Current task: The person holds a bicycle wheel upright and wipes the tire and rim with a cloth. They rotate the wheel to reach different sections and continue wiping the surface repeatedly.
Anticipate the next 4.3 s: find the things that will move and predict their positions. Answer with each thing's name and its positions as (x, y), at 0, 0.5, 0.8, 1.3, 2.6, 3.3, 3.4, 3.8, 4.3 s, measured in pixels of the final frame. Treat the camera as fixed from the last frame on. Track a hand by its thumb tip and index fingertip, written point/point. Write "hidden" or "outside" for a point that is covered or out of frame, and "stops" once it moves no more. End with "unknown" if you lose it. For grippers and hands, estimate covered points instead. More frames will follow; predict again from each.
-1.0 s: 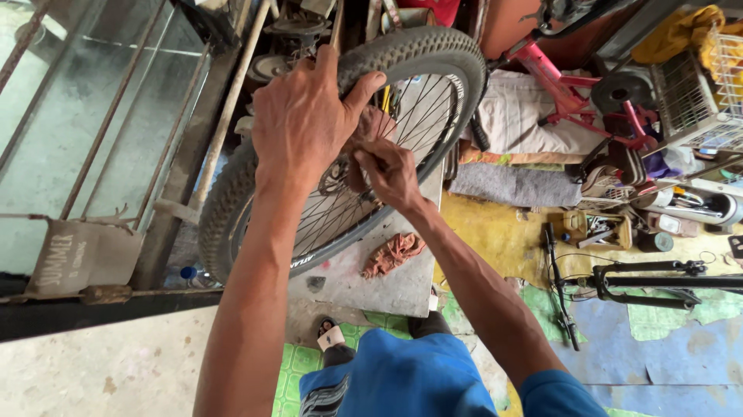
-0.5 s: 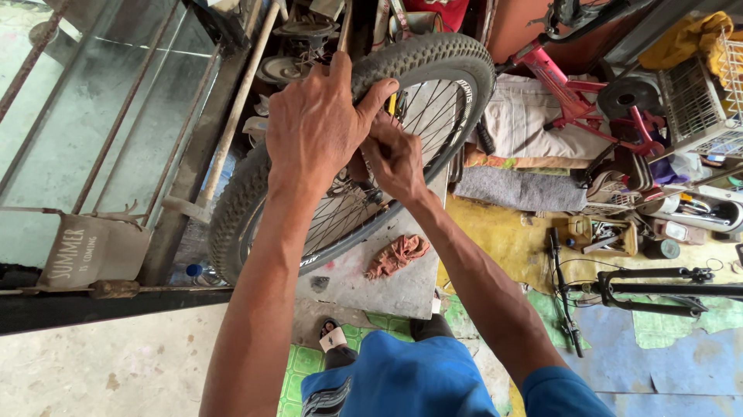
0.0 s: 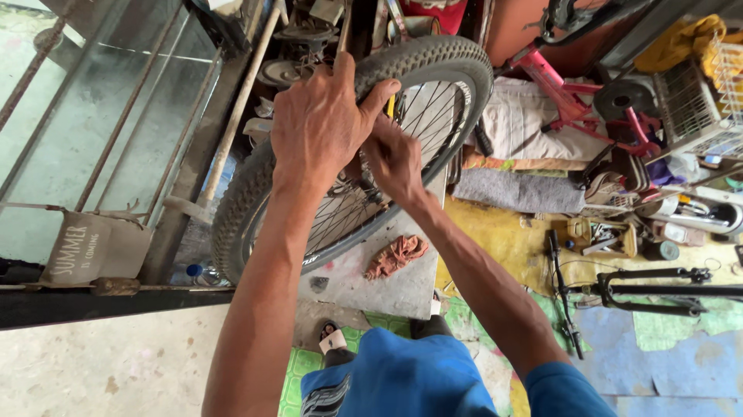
bicycle wheel with knobby tire: (353, 166) (352, 163) (350, 161) (349, 160) (344, 161) (343, 156) (346, 156) (341, 156) (339, 158)
small brown wiping cloth: (356, 166) (355, 161) (366, 181) (358, 172) (364, 183) (350, 162) (350, 156) (361, 182) (359, 182)
left hand: (393, 85)/(343, 73) (392, 81)/(341, 66) (390, 79)/(337, 66) (386, 80)/(336, 74) (378, 82)/(328, 73) (383, 74)/(331, 66) (385, 75)/(332, 68) (377, 75)/(326, 70) (370, 77)/(320, 68)
right hand: (370, 139)/(365, 145) (372, 147)/(370, 147) (369, 161)/(367, 158) (365, 152)/(363, 147) (366, 162)/(362, 156) (360, 141)/(358, 129) (357, 131)/(357, 117) (366, 164)/(364, 155) (362, 162)/(360, 155)

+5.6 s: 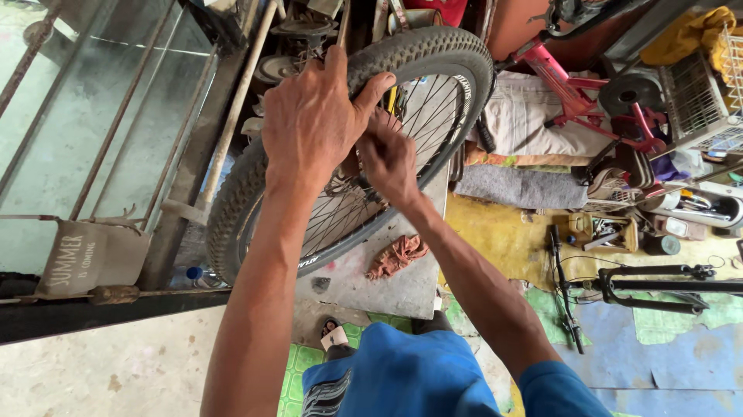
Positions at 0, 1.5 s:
small brown wiping cloth: (352, 163) (375, 158)
right hand: (367, 143)/(361, 143) (387, 135)/(383, 139)

